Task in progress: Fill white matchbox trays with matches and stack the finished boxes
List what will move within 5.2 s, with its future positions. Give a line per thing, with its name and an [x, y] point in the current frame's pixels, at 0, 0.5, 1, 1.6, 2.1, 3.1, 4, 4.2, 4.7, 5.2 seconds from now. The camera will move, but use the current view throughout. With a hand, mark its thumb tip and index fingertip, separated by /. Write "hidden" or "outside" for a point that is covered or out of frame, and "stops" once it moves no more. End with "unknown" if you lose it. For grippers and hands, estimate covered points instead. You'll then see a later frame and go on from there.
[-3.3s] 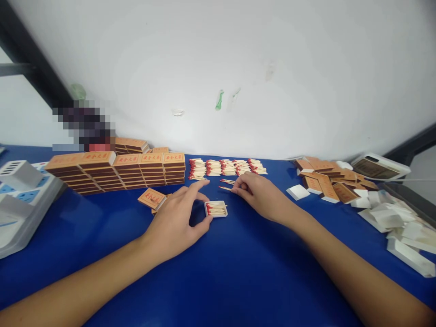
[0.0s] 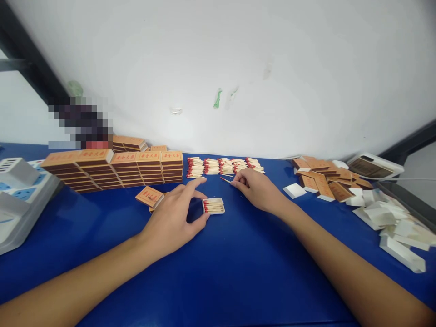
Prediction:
white matchbox tray: [214, 206] [213, 206] [213, 206] [213, 206] [212, 205] [212, 202] [218, 216] [215, 209] stops
red-tipped match: [225, 180] [213, 202] [213, 204] hidden hidden hidden hidden hidden hidden hidden
red-tipped match: hidden [224, 179] [224, 179] [224, 188] [213, 204] hidden hidden hidden hidden hidden
small bunch of red-tipped matches: hidden hidden hidden hidden hidden hidden [204, 184] [217, 189] [223, 192] [223, 193]
left hand: [205, 211]/[207, 180] [205, 212]/[206, 180] [205, 212]/[206, 180] [205, 212]/[206, 179] [204, 211]/[206, 179] [203, 209]/[204, 177] [211, 222]/[217, 192] [208, 216]/[209, 183] [206, 212]/[206, 180] [206, 213]/[207, 181]
right hand: [233, 181]/[237, 185] [219, 201]/[220, 204] [219, 198]/[220, 202] [230, 187]/[234, 191] [220, 202]/[222, 207] [224, 191]/[226, 197] [208, 183]/[212, 187] [226, 187]/[230, 191] [229, 191]/[232, 194] [229, 191]/[232, 196]

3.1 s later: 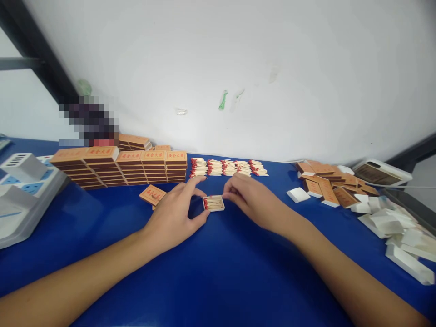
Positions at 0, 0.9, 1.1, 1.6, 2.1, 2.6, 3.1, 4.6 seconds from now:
white matchbox tray: [214, 203] [220, 217] [217, 210] stops
small bunch of red-tipped matches: hidden [206, 185] [219, 190] [225, 194] [225, 195] [215, 207] hidden hidden
left hand: [205, 210]/[207, 178] [212, 223]/[219, 193] [209, 217]/[212, 184] stops
right hand: [226, 193]/[228, 198] [210, 184]/[214, 188] [228, 188]/[232, 192] [231, 193]/[234, 196] [231, 193]/[234, 198] [221, 206]/[221, 210] [231, 199]/[233, 202] [219, 203]/[223, 205]

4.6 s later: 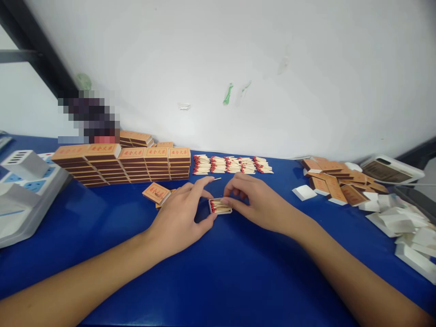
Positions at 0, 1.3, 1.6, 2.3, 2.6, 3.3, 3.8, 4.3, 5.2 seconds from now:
white matchbox tray: [221, 206] [221, 205] [223, 207] [220, 204] [220, 203] [220, 204] [221, 203] [227, 194] [225, 194]
orange matchbox sleeve: [156, 193] [156, 193] [156, 193] [156, 193] [156, 193] [156, 193] [156, 193] [156, 193] [199, 193]
red-tipped match: [217, 179] [217, 179] [217, 179] [220, 193] [223, 191] [220, 199] hidden hidden hidden
left hand: [212, 212]/[216, 180] [212, 211]/[216, 178] [213, 212]/[217, 180] [211, 210]/[214, 177] [212, 210]/[214, 177] [211, 209]/[213, 178] [206, 196]/[211, 173] [149, 195]/[152, 183] [203, 208]/[203, 188]
right hand: [224, 200]/[228, 202] [229, 203]/[231, 209] [223, 183]/[218, 180] [224, 187]/[225, 191] [228, 191]/[229, 194] [224, 199]/[222, 200] [223, 215]/[221, 197] [233, 203]/[234, 193] [233, 209]/[228, 191]

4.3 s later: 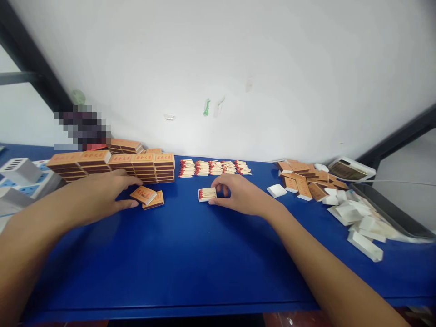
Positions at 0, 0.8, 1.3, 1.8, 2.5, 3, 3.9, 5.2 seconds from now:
white matchbox tray: [208, 194] [202, 193] [203, 191] [199, 188] [187, 188] hidden hidden hidden
orange matchbox sleeve: [143, 195] [179, 193] [180, 191] [179, 191] [185, 188] [145, 117] [120, 153] [121, 155]
left hand: [137, 197]/[141, 187] [182, 205]/[184, 189] [182, 203]/[185, 189] [182, 204]/[182, 183] [191, 201]/[186, 178] [155, 120]/[147, 112] [130, 153]/[121, 146] [185, 205]/[182, 200]
right hand: [213, 202]/[214, 193] [207, 205]/[205, 191] [209, 200]/[206, 186] [203, 197]/[203, 184] [192, 204]/[185, 176] [206, 193]/[193, 176] [208, 192]/[198, 188] [247, 188]/[253, 193]

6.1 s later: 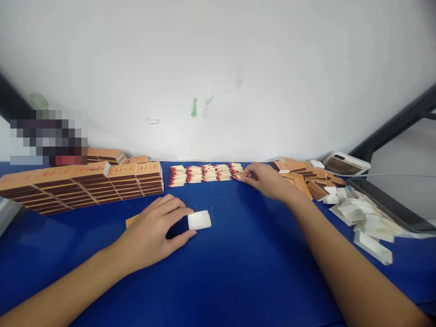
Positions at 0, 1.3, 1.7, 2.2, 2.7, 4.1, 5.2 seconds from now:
small bunch of red-tipped matches: [238, 177] [206, 213] [200, 222] [202, 227] [202, 227] hidden hidden
red-tipped match: hidden hidden hidden hidden [223, 203] [203, 228] hidden
right hand: [243, 177]/[245, 181] [210, 214]/[214, 216] [207, 223]/[210, 224] [215, 204]/[219, 208] [226, 204]/[233, 207] [206, 213]/[210, 219] [207, 215]/[213, 219]

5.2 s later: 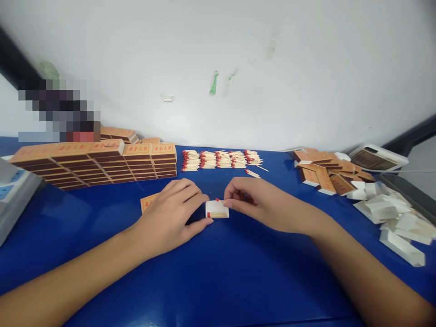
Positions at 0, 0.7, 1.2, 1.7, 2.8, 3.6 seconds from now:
small bunch of red-tipped matches: [221, 201] [215, 212] [215, 213] hidden hidden hidden
small bunch of red-tipped matches: [253, 174] [253, 174] [253, 174] hidden [244, 176] [214, 203]
right hand: [223, 202]/[228, 206] [222, 208]/[228, 215] [216, 212]/[221, 214] [238, 181]/[235, 183] [244, 177]/[252, 182] [221, 204]/[224, 208]

